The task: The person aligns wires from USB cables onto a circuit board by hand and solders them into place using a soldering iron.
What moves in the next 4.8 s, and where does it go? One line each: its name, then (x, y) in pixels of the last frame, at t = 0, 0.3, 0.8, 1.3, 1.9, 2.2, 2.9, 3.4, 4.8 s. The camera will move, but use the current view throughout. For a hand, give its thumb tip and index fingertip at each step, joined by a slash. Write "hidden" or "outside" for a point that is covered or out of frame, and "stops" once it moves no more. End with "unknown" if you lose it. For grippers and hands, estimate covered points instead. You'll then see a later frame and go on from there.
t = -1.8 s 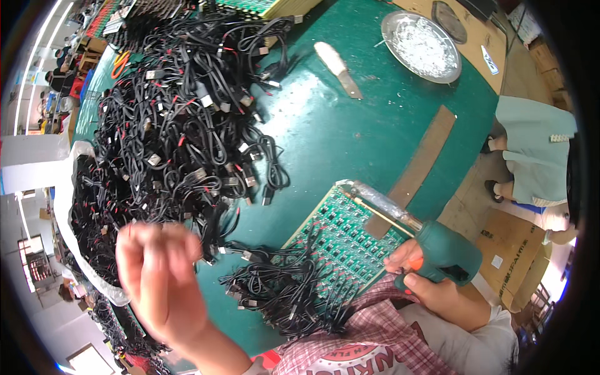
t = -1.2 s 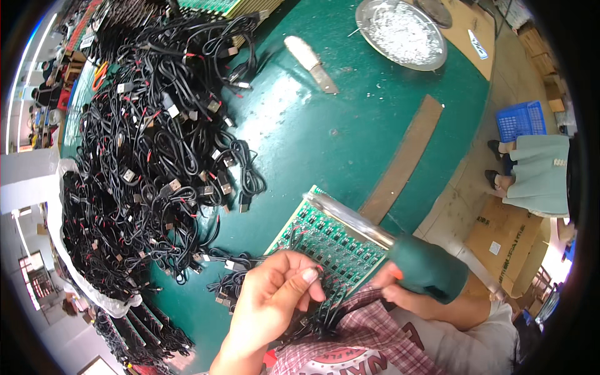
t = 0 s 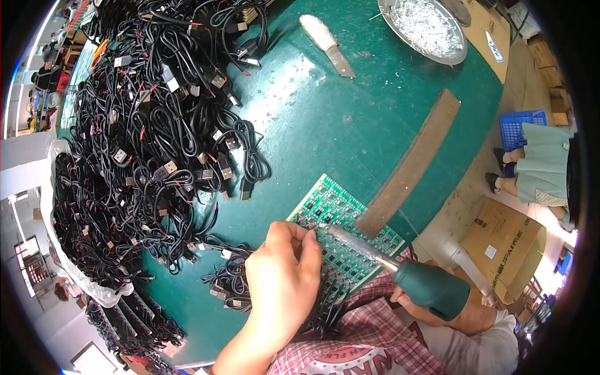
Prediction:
green soldering gun: (420, 281) (417, 284) (421, 283) (423, 277) (420, 286) (417, 286) (429, 261) (432, 233) (424, 280)
left hand: (308, 235)/(299, 239) (309, 235)/(299, 240) (309, 235)/(298, 242) (310, 237)/(303, 240) (315, 237)/(302, 241) (316, 237)/(303, 242) (314, 237)/(302, 239) (293, 280)/(286, 250) (312, 245)/(305, 245)
right hand: (401, 296)/(396, 286) (399, 300)/(395, 287) (401, 297)/(398, 290) (397, 296)/(395, 291) (402, 300)/(398, 294) (402, 299)/(396, 292) (393, 290)/(393, 278) (393, 277)/(395, 248) (397, 305)/(389, 294)

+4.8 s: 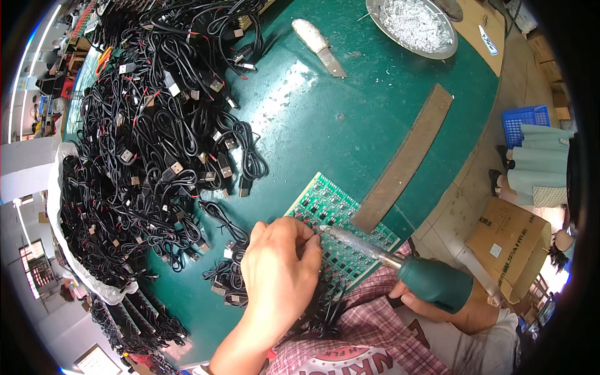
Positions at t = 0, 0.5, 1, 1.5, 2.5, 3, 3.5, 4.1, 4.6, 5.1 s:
green soldering gun: (424, 277) (419, 285) (411, 288) (418, 284) (426, 288) (436, 239) (431, 238) (434, 237) (428, 241) (431, 275)
black USB cable: (305, 314) (297, 314) (287, 312) (288, 312) (297, 316) (325, 308) (275, 297) hidden hidden hidden
black USB cable: hidden hidden hidden hidden hidden hidden (179, 210) (169, 242) (135, 277) (322, 307)
left hand: (310, 242)/(303, 242) (309, 238)/(298, 235) (308, 240)/(298, 234) (309, 241)/(300, 234) (317, 241)/(308, 238) (322, 242)/(316, 236) (219, 245)/(227, 223) (178, 268)/(180, 259) (117, 301)/(119, 281) (316, 246)/(309, 245)
right hand: (397, 302)/(389, 291) (405, 297)/(399, 290) (399, 303)/(393, 291) (402, 299)/(398, 292) (405, 300)/(402, 293) (401, 280)/(403, 251) (394, 275)/(397, 249) (398, 275)/(401, 245) (394, 278)/(394, 251) (402, 297)/(396, 283)

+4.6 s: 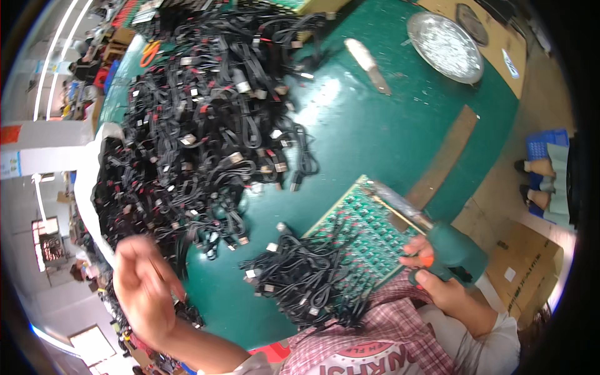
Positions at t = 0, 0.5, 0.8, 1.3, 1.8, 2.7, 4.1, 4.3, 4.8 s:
green soldering gun: (448, 246) (449, 280) (445, 293) (440, 297) (441, 295) (441, 301) (460, 273) (451, 284) (446, 291)
black USB cable: (173, 258) (351, 299) (354, 302) (353, 302) (351, 302) (357, 304) hidden hidden hidden
black USB cable: hidden hidden hidden hidden hidden hidden (163, 187) (145, 241) (353, 303)
left hand: (154, 277)/(158, 258) (349, 244)/(343, 243) (351, 245)/(346, 244) (350, 245)/(345, 244) (351, 245)/(346, 243) (354, 246)/(349, 248) (120, 188)/(123, 177) (73, 236)/(69, 210) (355, 256)/(350, 255)
right hand: (416, 279)/(417, 254) (421, 300)/(417, 286) (425, 305)/(421, 301) (425, 302)/(422, 299) (422, 307)/(422, 303) (425, 307)/(423, 303) (428, 303)/(428, 292) (421, 291)/(422, 290) (423, 300)/(423, 296)

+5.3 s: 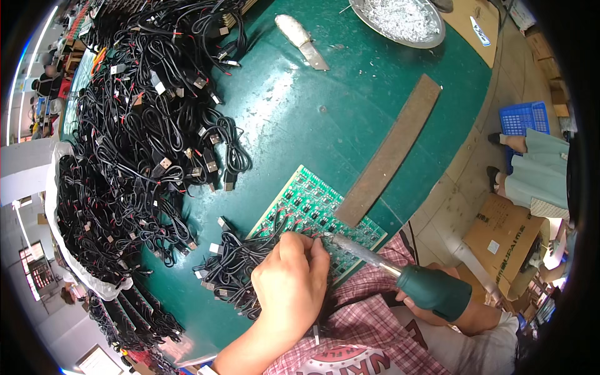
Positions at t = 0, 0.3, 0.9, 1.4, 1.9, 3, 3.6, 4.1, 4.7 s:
green soldering gun: (425, 287) (429, 278) (399, 226) (427, 282) (421, 274) (426, 290) (419, 292) (423, 292) (424, 294)
black USB cable: (321, 317) (313, 313) (340, 308) (321, 308) (314, 306) (325, 315) (326, 315) (325, 314) (320, 312)
left hand: (317, 243)/(305, 247) (324, 263)/(315, 265) (341, 297)/(340, 290) (310, 243)/(302, 246) (311, 259)/(306, 259) (315, 246)/(306, 250) stops
right hand: (407, 298)/(402, 296) (391, 301)/(391, 278) (358, 288)/(361, 256) (393, 303)/(391, 283) (386, 290)/(384, 282) (401, 297)/(400, 292) (400, 303)/(400, 292) (404, 300)/(402, 296) (407, 302)/(403, 296)

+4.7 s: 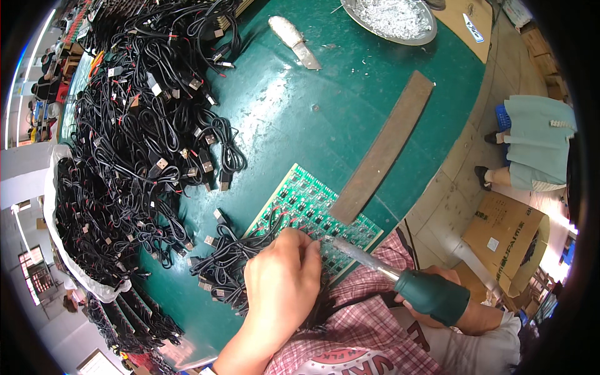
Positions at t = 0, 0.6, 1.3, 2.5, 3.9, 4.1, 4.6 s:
green soldering gun: (423, 292) (429, 289) (442, 259) (432, 260) (428, 287) stops
black USB cable: hidden hidden hidden (218, 360) (318, 324) (319, 324) (312, 320)
left hand: (312, 244)/(302, 249) (314, 245)/(303, 250) (329, 261)/(317, 242) (145, 342)/(148, 314) (315, 252)/(308, 252) (314, 251)/(308, 251) (315, 248)/(309, 246)
right hand: (405, 301)/(401, 295) (405, 299)/(404, 295) (408, 287)/(405, 284) (397, 286)/(395, 275) (406, 299)/(403, 294) (407, 299)/(405, 298) (402, 310)/(400, 297)

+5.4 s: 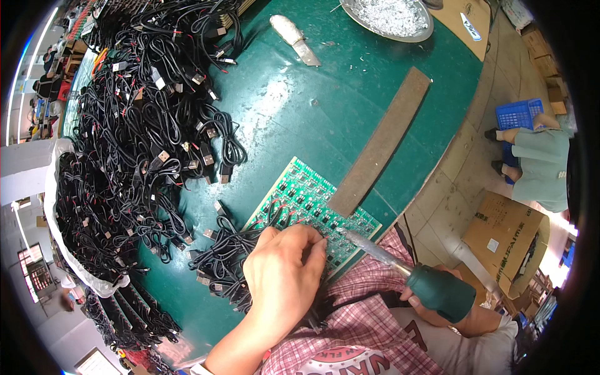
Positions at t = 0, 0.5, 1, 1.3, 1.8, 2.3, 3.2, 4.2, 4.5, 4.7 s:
green soldering gun: (432, 287) (434, 275) (433, 246) (449, 230) (431, 239) (431, 236) (365, 244) (379, 244) (373, 237) (373, 233)
black USB cable: hidden hidden hidden (164, 234) (168, 218) (148, 224) (338, 276) (338, 286) stops
left hand: (320, 245)/(313, 242) (321, 243)/(314, 241) (312, 251)/(308, 251) (322, 259)/(314, 247) (180, 211)/(151, 211) (120, 229)/(117, 225) (335, 277)/(332, 272) (334, 286)/(333, 281) (336, 287)/(331, 282) (335, 286)/(327, 283)
right hand: (411, 296)/(407, 294) (404, 298)/(400, 288) (393, 278)/(395, 257) (405, 262)/(409, 234) (392, 271)/(396, 246) (392, 270)/(395, 245) (347, 275)/(355, 243) (353, 282)/(351, 269) (350, 280)/(349, 259) (350, 282)/(348, 255)

